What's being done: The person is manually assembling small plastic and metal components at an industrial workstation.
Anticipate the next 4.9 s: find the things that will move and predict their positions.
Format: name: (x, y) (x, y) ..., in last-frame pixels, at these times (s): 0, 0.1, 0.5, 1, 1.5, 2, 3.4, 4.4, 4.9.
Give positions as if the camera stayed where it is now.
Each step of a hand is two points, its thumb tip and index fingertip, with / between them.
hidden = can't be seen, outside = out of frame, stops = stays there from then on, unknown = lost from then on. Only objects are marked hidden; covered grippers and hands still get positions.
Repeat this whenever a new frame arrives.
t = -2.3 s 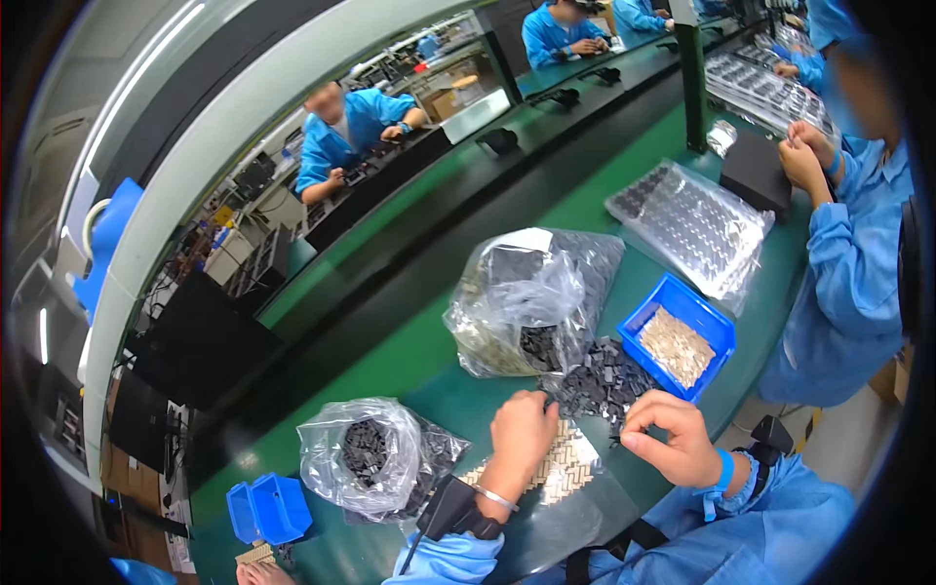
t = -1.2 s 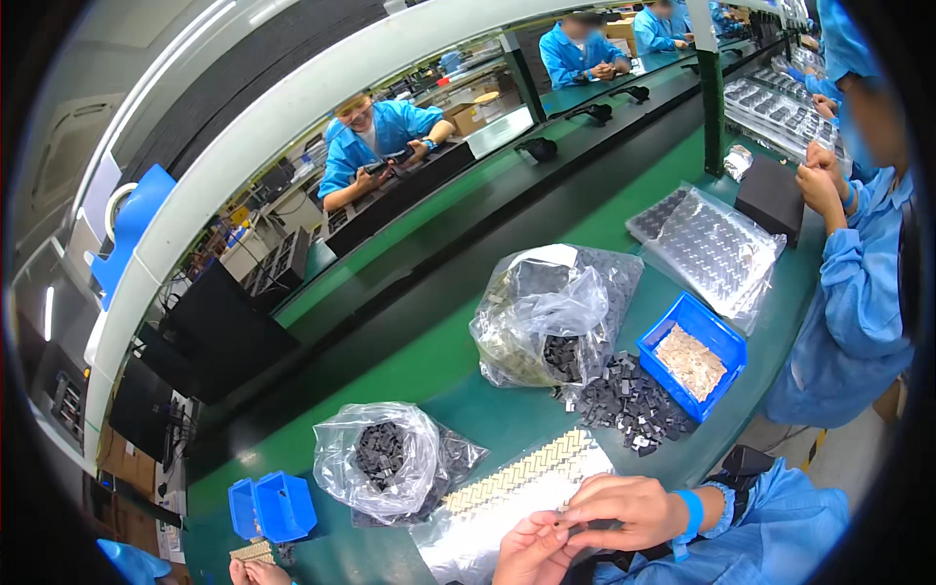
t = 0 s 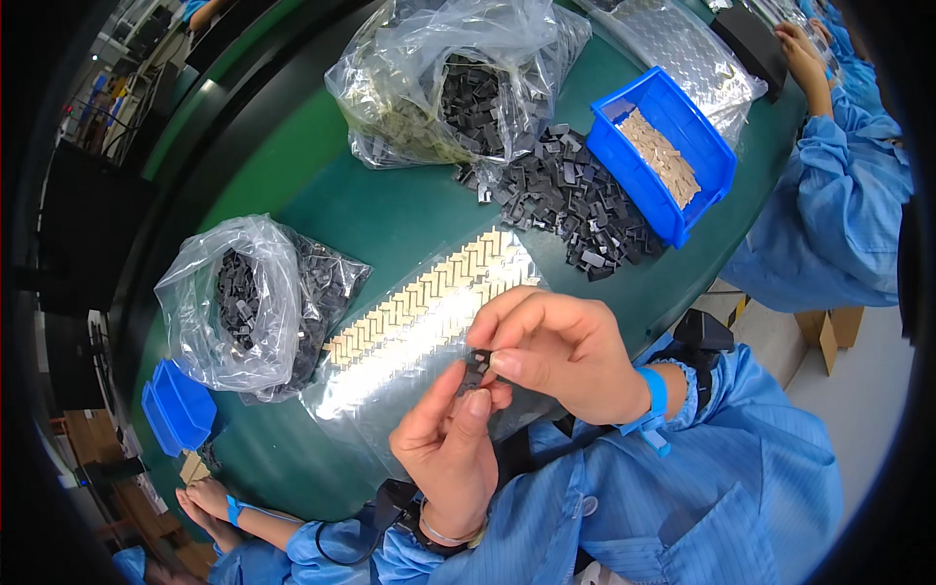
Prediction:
small black plastic piece: (474, 374) (470, 376) (467, 383) (468, 383) (467, 386) (469, 389) (475, 411) (449, 398) (448, 416)
small gold and black adhesive strip: (478, 354) (473, 360) (463, 368) (466, 367) (469, 372) (469, 376) hidden hidden hidden
left hand: (476, 400)/(451, 359) (476, 400)/(450, 362) (479, 396)/(450, 367) (480, 395)/(451, 365) (479, 402)/(452, 368) (479, 408)/(457, 372) (478, 413)/(462, 359) (428, 410)/(439, 379) (444, 436)/(439, 391)
right hand: (504, 363)/(496, 351) (500, 368)/(494, 362) (487, 378)/(487, 376) (485, 381)/(489, 376) (485, 388)/(492, 378) (483, 392)/(494, 384) (486, 418)/(495, 406) (465, 404)/(461, 407) (467, 400)/(464, 423)

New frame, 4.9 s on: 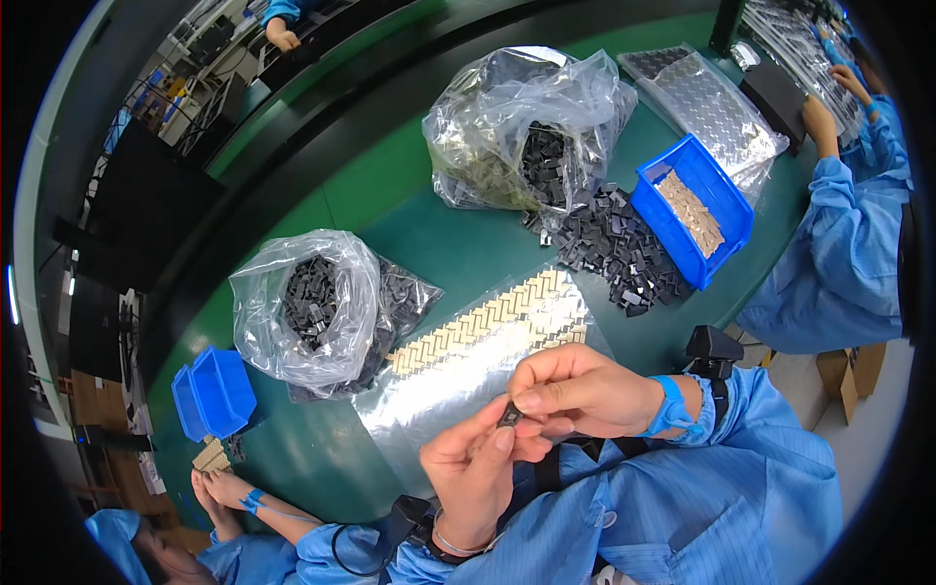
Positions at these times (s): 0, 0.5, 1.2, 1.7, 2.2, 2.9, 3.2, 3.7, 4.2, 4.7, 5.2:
small gold and black adhesive strip: hidden hidden hidden hidden hidden hidden hidden hidden (534, 464) (527, 417) (519, 413)
left hand: (502, 434)/(501, 395) (491, 418)/(497, 389) (324, 359)/(302, 324) (441, 409)/(424, 363) (439, 402)/(423, 359) (440, 399)/(422, 354) (442, 401)/(423, 354) (449, 411)/(432, 372) (522, 465)/(538, 434) (521, 435)/(537, 420) (523, 420)/(528, 405)
right hand: (528, 399)/(523, 420) (522, 394)/(515, 414) (516, 370)/(511, 361) (461, 399)/(450, 376) (457, 392)/(450, 371) (449, 380)/(428, 361) (445, 374)/(434, 362) (492, 353)/(490, 342) (574, 456)/(556, 444) (565, 438)/(551, 424) (543, 419)/(546, 405)

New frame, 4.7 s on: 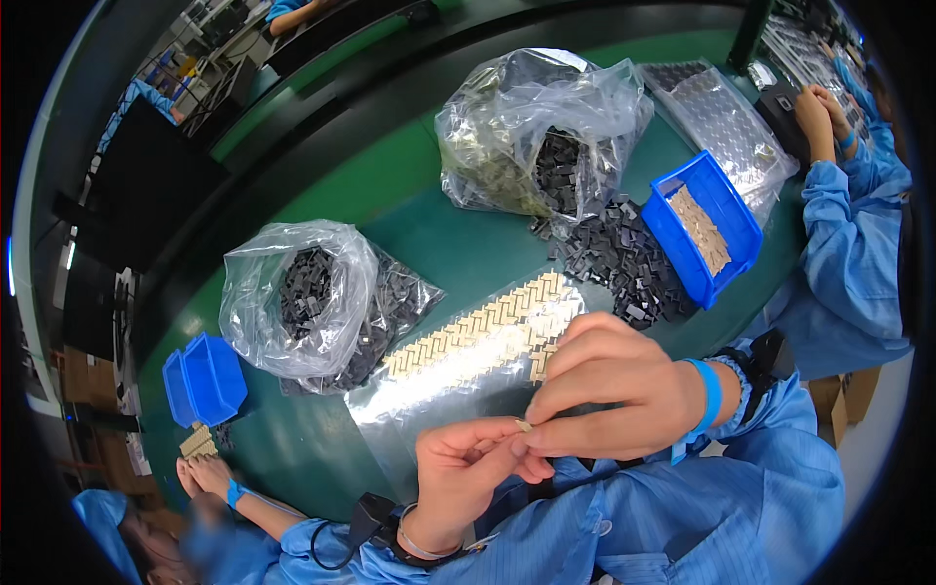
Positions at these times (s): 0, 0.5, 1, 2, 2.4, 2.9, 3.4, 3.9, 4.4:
small gold and black adhesive strip: (522, 426) (513, 421) (506, 417) (529, 392) (523, 386) (496, 392) (485, 387) (492, 384) (430, 411)
left hand: (514, 443)/(532, 429) (517, 427)/(523, 412) (502, 428)/(518, 419) (520, 400)/(524, 369) (519, 404)/(515, 376) (483, 405)/(486, 387) (480, 400)/(483, 385) (483, 402)/(495, 385) (442, 424)/(436, 408)
right hand: (560, 450)/(547, 436) (538, 428)/(542, 415) (717, 193)/(713, 184) (545, 390)/(537, 379) (536, 397)/(537, 388) (510, 401)/(512, 385) (506, 396)/(501, 384) (511, 397)/(503, 387) (717, 201)/(719, 203)

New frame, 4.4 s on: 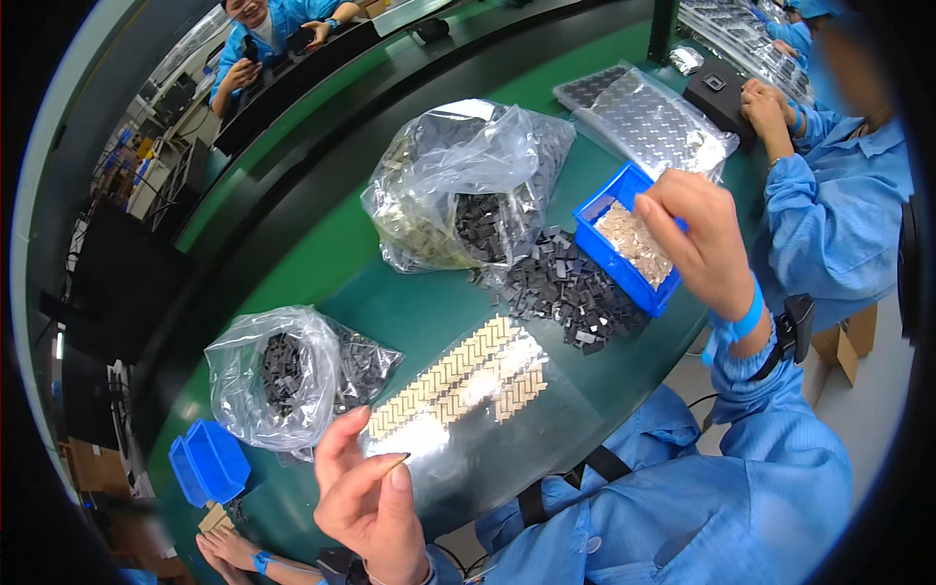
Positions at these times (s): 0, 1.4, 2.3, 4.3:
small gold and black adhesive strip: (399, 459) (589, 332) (510, 449) (486, 435)
left hand: (412, 469)/(405, 455) (504, 302)/(490, 292) (505, 453)/(512, 428) (498, 460)/(477, 436)
right hand: (645, 213)/(648, 214) (581, 304)/(581, 303) (519, 455)/(515, 439) (502, 446)/(505, 440)

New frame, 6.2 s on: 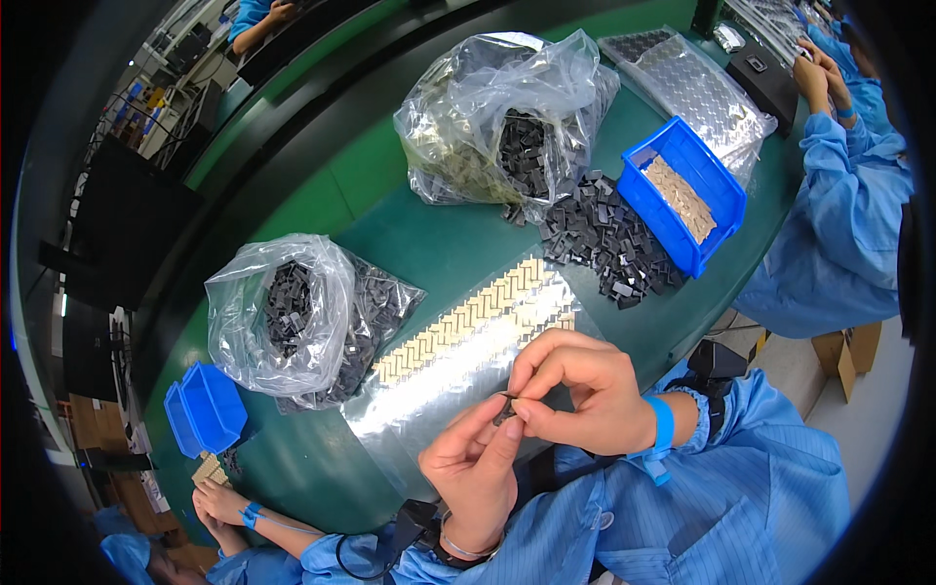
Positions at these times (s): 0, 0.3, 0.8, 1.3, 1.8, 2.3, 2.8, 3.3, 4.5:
small black plastic piece: (505, 414) (503, 412) (499, 409) (485, 414) (488, 422) (475, 406) (462, 389) hidden hidden
left hand: (511, 426)/(492, 394) (507, 425)/(490, 393) (497, 424)/(487, 394) (494, 424)/(464, 389) (503, 434)/(470, 381) (497, 425)/(475, 377) (442, 411)/(460, 374) (456, 419)/(474, 394) (525, 394)/(509, 338)
right hand: (518, 409)/(530, 402) (516, 409)/(533, 402) (511, 415)/(522, 404) (506, 412)/(508, 391) (508, 420)/(507, 420) (490, 415)/(503, 416) (474, 399)/(480, 389) (497, 418)/(499, 404) (547, 381)/(533, 358)

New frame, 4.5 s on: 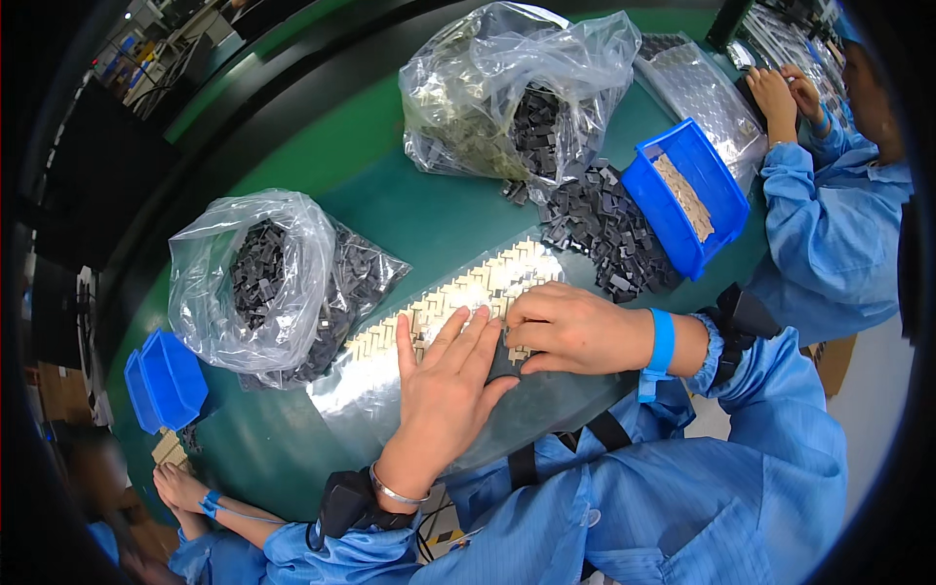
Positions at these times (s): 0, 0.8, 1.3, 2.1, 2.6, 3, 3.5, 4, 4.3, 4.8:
small gold and black adhesive strip: hidden hidden (526, 437) (542, 460) (517, 432) (501, 413) (492, 399) (483, 404) (482, 404) (395, 410)
left hand: (507, 383)/(496, 322) (504, 382)/(487, 341) (497, 449)/(522, 409) (516, 467)/(538, 461) (513, 425)/(519, 409) (499, 424)/(505, 409) (489, 418)/(492, 396) (480, 414)/(472, 395) (487, 418)/(480, 398) (407, 413)/(416, 397)
right hand: (533, 371)/(521, 346) (527, 330)/(527, 316) (569, 432)/(562, 423) (580, 470)/(568, 458) (542, 433)/(538, 412) (552, 367)/(546, 360) (523, 406)/(510, 392) (514, 412)/(498, 401) (508, 415)/(492, 401) (652, 265)/(646, 257)

